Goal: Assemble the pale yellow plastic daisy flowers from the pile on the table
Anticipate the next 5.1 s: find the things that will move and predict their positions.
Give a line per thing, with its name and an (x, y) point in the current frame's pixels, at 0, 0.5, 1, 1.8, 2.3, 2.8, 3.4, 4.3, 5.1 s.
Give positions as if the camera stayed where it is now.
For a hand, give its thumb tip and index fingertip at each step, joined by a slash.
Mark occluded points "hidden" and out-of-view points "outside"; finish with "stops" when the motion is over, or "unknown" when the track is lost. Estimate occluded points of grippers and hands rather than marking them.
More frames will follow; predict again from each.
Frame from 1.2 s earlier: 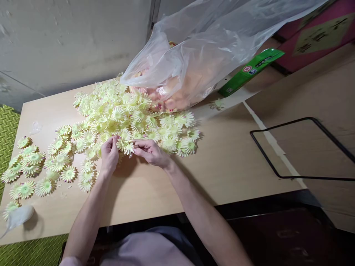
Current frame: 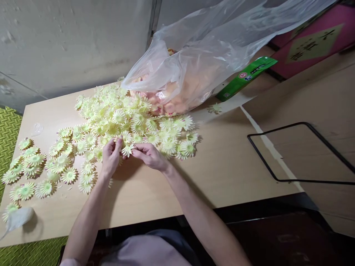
pale yellow plastic daisy: (125, 146) (127, 146) (125, 146) (124, 146) (124, 146) (124, 146) (124, 143) (124, 144) (115, 138)
right hand: (130, 152)/(134, 161) (132, 149)/(136, 159) (126, 151)/(132, 157) (127, 152)/(136, 159) (127, 152)/(135, 160) (128, 153)/(138, 160) (127, 154)/(138, 161) (127, 153)/(137, 161) (140, 137)/(144, 130)

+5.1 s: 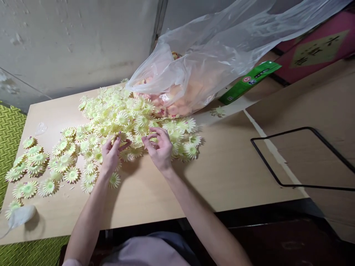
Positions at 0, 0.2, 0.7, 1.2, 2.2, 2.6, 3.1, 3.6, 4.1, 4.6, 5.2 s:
pale yellow plastic daisy: (119, 138) (122, 140) (61, 165) (75, 134) (77, 130) stops
left hand: (120, 138)/(121, 144) (127, 141)/(127, 138) (65, 163)/(64, 160) (80, 130)/(80, 128) (77, 129)/(73, 123) (118, 145)/(120, 134) (141, 160)/(134, 137) (128, 153)/(126, 148) (142, 160)/(139, 141) (140, 157)/(139, 141) (138, 156)/(136, 138)
right hand: (144, 138)/(148, 131) (147, 138)/(151, 132) (148, 139)/(148, 137) (148, 139)/(149, 138) (149, 138)/(148, 138) (142, 148)/(140, 146) (144, 145)/(139, 149) (149, 138)/(143, 146) (137, 164)/(131, 151) (135, 159)/(134, 150) (138, 154)/(133, 145)

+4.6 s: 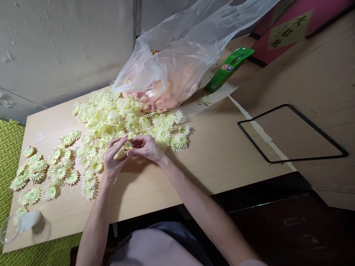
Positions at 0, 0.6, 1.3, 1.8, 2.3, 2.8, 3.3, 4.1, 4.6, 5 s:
pale yellow layered plastic daisy: (124, 149) (123, 145) (125, 146) (127, 147) (128, 149) (127, 147) (123, 148) (122, 146) (144, 134) (133, 132)
pale yellow plastic daisy: hidden hidden hidden hidden hidden hidden hidden hidden (111, 148) (137, 170)
left hand: (132, 154)/(128, 138) (131, 152)/(124, 136) (127, 151)/(136, 143) (134, 158)/(126, 136) (133, 154)/(131, 140) (131, 156)/(125, 138) (130, 155)/(123, 138) (116, 143)/(118, 145) (105, 143)/(106, 147) (136, 157)/(132, 156)
right hand: (127, 155)/(126, 147) (128, 150)/(124, 143) (129, 153)/(123, 147) (131, 149)/(130, 150) (127, 153)/(124, 149) (130, 145)/(130, 152) (128, 150)/(129, 150) (129, 149)/(131, 152) (150, 139)/(147, 138) (140, 135)/(140, 136)

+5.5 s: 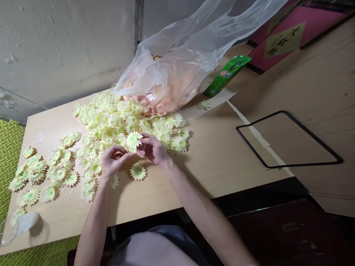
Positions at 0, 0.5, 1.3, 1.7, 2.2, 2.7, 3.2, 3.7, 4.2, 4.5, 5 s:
pale yellow layered plastic daisy: (134, 141) (126, 146) (126, 151) (125, 150) (129, 145) (142, 133) (127, 146) stops
left hand: (132, 156)/(127, 152) (121, 149)/(120, 144) (126, 151)/(120, 148) (125, 150)/(121, 148) (128, 151)/(127, 154) (104, 142)/(104, 147) (123, 149)/(124, 150) (126, 149)/(127, 151) stops
right hand: (139, 141)/(139, 140) (134, 148)/(133, 145) (131, 154)/(131, 157) (130, 154)/(130, 157) (130, 154)/(130, 157) (146, 137)/(150, 146) (128, 154)/(127, 154) stops

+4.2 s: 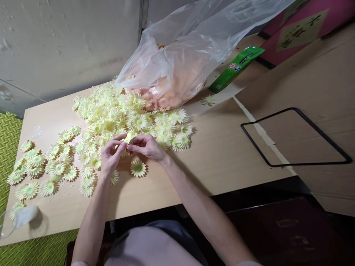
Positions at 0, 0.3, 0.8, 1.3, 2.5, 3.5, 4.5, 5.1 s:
pale yellow layered plastic daisy: (129, 138) (129, 138) (129, 139) (129, 139) (133, 156) (128, 142) (126, 145) (127, 145)
left hand: (126, 144)/(127, 146) (129, 146)/(128, 145) (127, 145)/(129, 147) (125, 144)/(128, 145) (106, 137)/(108, 139) (119, 143)/(128, 144) (119, 142)/(120, 145) (123, 143)/(123, 146)
right hand: (128, 150)/(127, 149) (129, 148)/(128, 149) (129, 151)/(129, 150) (129, 150)/(129, 150) (140, 158)/(140, 159) (126, 152)/(131, 150) (130, 149)/(132, 150) (129, 149)/(131, 151)

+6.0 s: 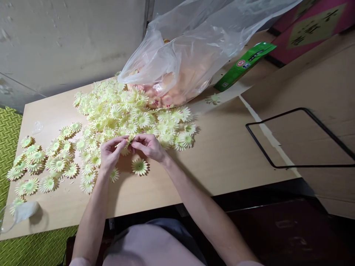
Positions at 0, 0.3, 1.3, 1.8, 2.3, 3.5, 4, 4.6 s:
pale yellow layered plastic daisy: (129, 140) (129, 141) (140, 129) (131, 135) (132, 134) (131, 135) (132, 136) (130, 142)
left hand: (127, 142)/(128, 141) (124, 141)/(126, 140) (106, 134)/(108, 136) (124, 141)/(126, 140) (128, 142)/(130, 142) (130, 143)/(131, 140) (131, 145)/(133, 141) (128, 141)/(129, 139)
right hand: (131, 144)/(134, 149) (131, 145)/(133, 150) (149, 134)/(145, 138) (133, 144)/(131, 141) (131, 146)/(130, 144) (132, 145)/(131, 145) (133, 145)/(132, 146) (133, 146)/(133, 147)

